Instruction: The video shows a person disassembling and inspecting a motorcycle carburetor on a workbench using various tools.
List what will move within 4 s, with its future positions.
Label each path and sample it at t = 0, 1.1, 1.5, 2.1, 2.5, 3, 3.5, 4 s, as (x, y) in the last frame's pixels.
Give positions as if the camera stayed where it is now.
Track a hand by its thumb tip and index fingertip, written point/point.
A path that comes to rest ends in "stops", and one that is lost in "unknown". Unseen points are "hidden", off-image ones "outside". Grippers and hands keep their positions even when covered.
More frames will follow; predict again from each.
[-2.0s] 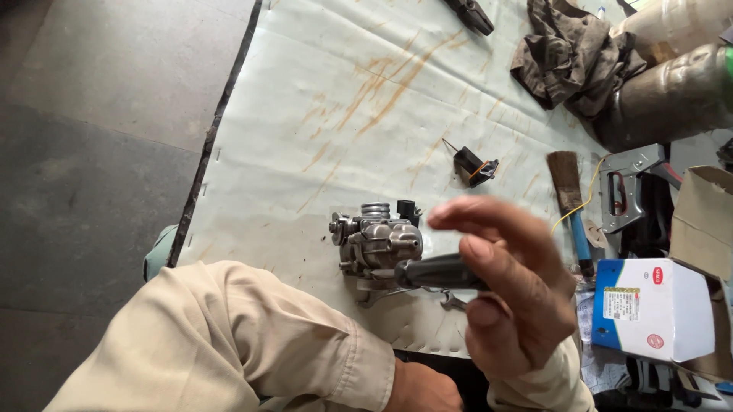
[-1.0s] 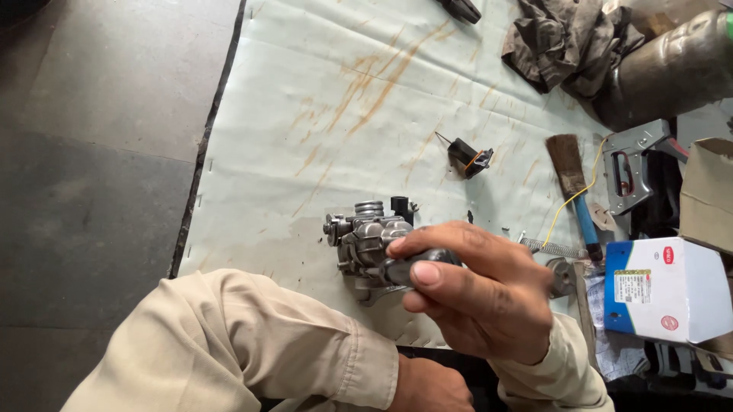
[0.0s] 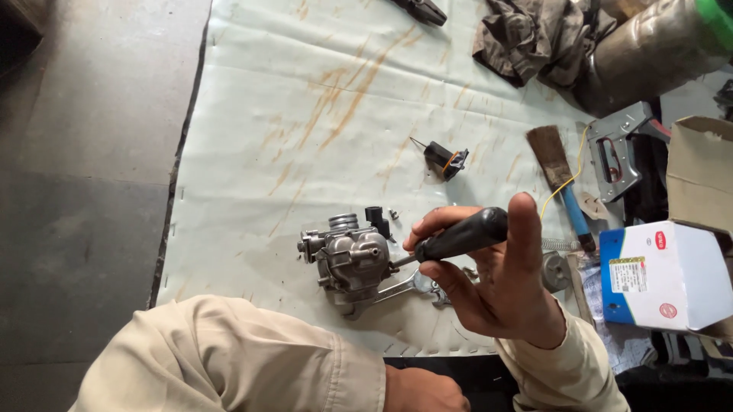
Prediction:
black-handled screwdriver: (447, 243) (439, 249) (439, 244) (439, 260) (447, 263) (458, 270) (500, 278) (459, 235)
metal motorcycle carburetor: (348, 257) (348, 257) (348, 257) (348, 257) (348, 257) (348, 257) (355, 259) (306, 249)
left hand: outside/(445, 411) outside outside outside outside outside (516, 306)/(496, 248) (469, 240)/(453, 189)
right hand: (425, 269)/(521, 198) (451, 269)/(469, 204) (446, 263)/(461, 206) (438, 290)/(477, 232) (437, 290)/(481, 231) (436, 319)/(450, 242) (387, 276)/(421, 235) (337, 321)/(371, 194)

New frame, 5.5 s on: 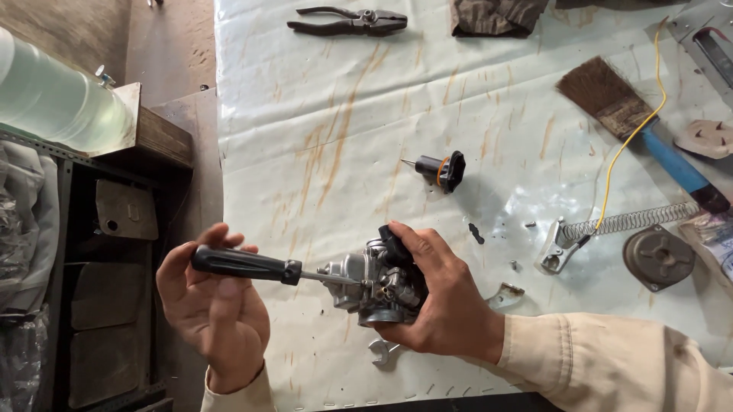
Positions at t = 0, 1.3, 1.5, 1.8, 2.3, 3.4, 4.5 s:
black-handled screwdriver: (270, 269) (266, 280) (265, 278) (262, 279) (263, 294) (268, 305) (272, 303)
left hand: (231, 270)/(187, 242) (241, 279)/(169, 250) (246, 284)/(184, 269) (234, 291)/(171, 261) (247, 302)/(186, 282) (152, 300)/(211, 299) (175, 284)/(219, 297)
right hand: (370, 322)/(391, 222) (370, 331)/(386, 229) (369, 331)/(386, 229) (369, 332)/(384, 229) (370, 331)/(385, 229) (369, 332)/(378, 240) (369, 331)/(378, 241)

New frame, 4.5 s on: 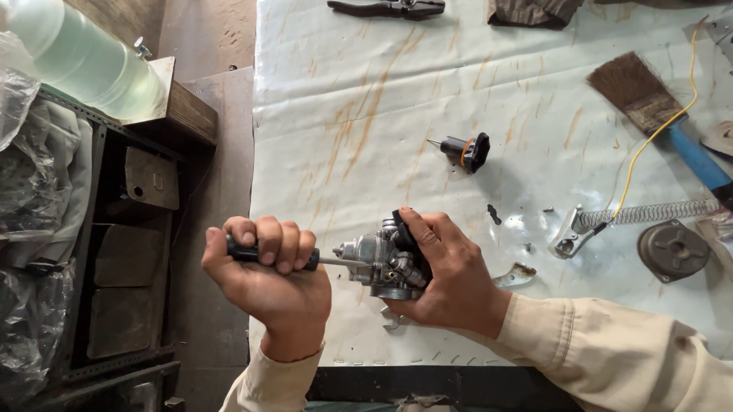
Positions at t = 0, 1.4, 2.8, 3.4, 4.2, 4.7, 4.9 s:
black-handled screwdriver: (295, 256) (250, 268) (198, 278) (215, 281) (222, 273) (232, 271) (211, 278)
metal motorcycle carburetor: (383, 257) (380, 262) (368, 287) (367, 294) stops
left hand: (208, 228)/(248, 245) (171, 262)/(235, 281) (148, 265)/(198, 297) (167, 271)/(225, 298) (175, 257)/(226, 290) (176, 252)/(209, 252) (175, 258)/(207, 280)
right hand: (383, 295)/(400, 207) (383, 302)/(396, 208) (377, 262)/(370, 246) (369, 274)/(367, 252) (367, 272)/(365, 253) (373, 265)/(367, 253) (372, 265)/(368, 251)

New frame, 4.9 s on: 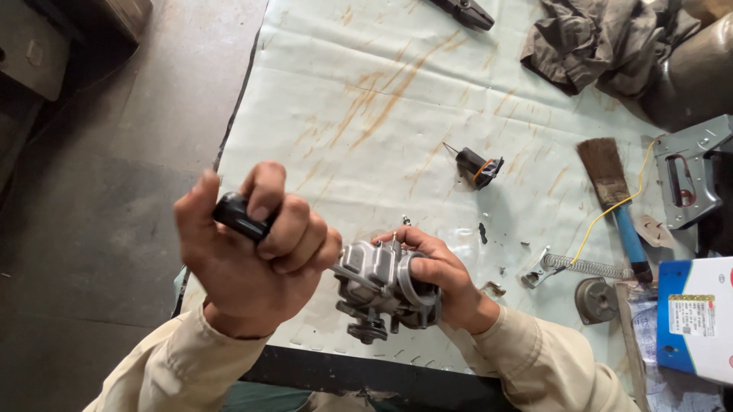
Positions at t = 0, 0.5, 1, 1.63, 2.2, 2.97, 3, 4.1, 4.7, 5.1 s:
black-handled screwdriver: (257, 224) (307, 234) (306, 237) (306, 253) (314, 265) (313, 233) (310, 229) (305, 228) (232, 219) (221, 255)
metal motorcycle carburetor: (386, 286) (390, 281) (387, 277) (379, 284) (381, 290) (393, 268) (391, 268) (395, 272) (386, 280) (383, 290)
left hand: (210, 182)/(251, 226) (215, 152)/(267, 211) (202, 155)/(230, 205) (221, 171)/(239, 210) (224, 222)/(235, 239) (225, 160)/(245, 214) (223, 151)/(246, 205) (216, 147)/(267, 215) (119, 159)/(217, 231) (137, 210)/(226, 274)
right hand: (419, 261)/(379, 242) (426, 253)/(382, 240) (421, 250)/(381, 238) (410, 265)/(379, 241) (410, 272)/(386, 249) (428, 237)/(386, 235) (428, 240)/(386, 237) (428, 250)/(386, 242) (394, 321)/(424, 211) (372, 325)/(436, 293)

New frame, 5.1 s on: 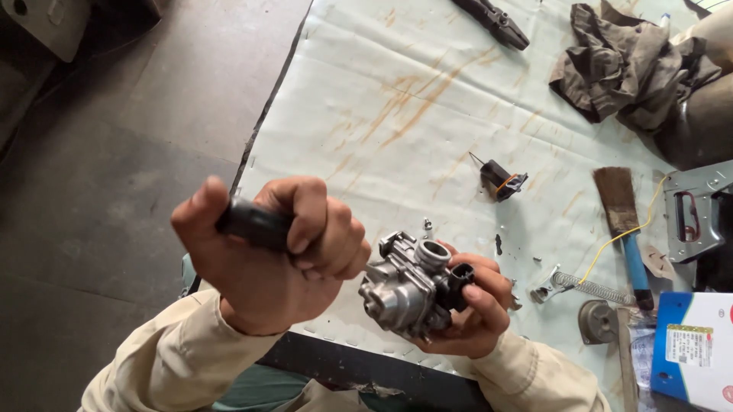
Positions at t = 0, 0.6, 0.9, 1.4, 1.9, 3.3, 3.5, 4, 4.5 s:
black-handled screwdriver: (281, 230) (301, 246) (303, 245) (338, 250) (384, 259) (301, 264) (341, 220) (334, 194) (396, 240)
metal motorcycle carburetor: (412, 285) (411, 285) (411, 283) (434, 266) (440, 284) (427, 302) (425, 284) (422, 283) (458, 280)
left hand: (209, 177)/(283, 250) (235, 214)/(308, 265) (235, 214)/(309, 262) (277, 230)/(345, 261) (276, 244)/(295, 289) (272, 289)/(299, 288) (230, 187)/(342, 233) (275, 113)/(331, 177) (443, 278)/(447, 225)
right hand: (393, 319)/(472, 292) (391, 317)/(469, 280) (392, 317)/(471, 277) (405, 297)/(494, 258) (418, 317)/(506, 288) (428, 336)/(488, 268) (439, 324)/(487, 244) (445, 318)/(442, 222) (508, 268)/(426, 242)

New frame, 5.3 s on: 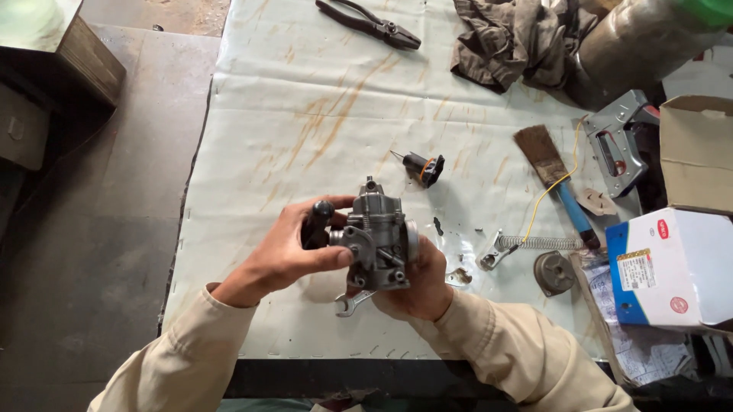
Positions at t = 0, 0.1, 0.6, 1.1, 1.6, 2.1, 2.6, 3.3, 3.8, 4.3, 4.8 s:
black-handled screwdriver: (315, 227) (314, 224) (289, 243) (299, 248) (277, 219) (275, 211) (275, 199) (285, 281) stops
metal motorcycle carburetor: (376, 238) (372, 236) (333, 209) (352, 216) (332, 176) (329, 176) (322, 184) (333, 235) (333, 235) (333, 235) (330, 213)
left hand: (349, 259)/(363, 202) (346, 253)/(362, 201) (281, 176)/(317, 207) (302, 176)/(330, 214) (299, 180)/(314, 203) (295, 177)/(302, 201) (285, 184)/(277, 175) (250, 222)/(236, 177) outside unknown
right hand: (414, 224)/(359, 227) (417, 229)/(361, 228) (377, 254)/(374, 224) (354, 261)/(389, 186) (389, 207)/(373, 181) (600, 167)/(579, 156) (626, 160)/(621, 147) (606, 153)/(613, 143) (567, 143)/(598, 131) (520, 142)/(532, 130) (468, 273)/(472, 269)

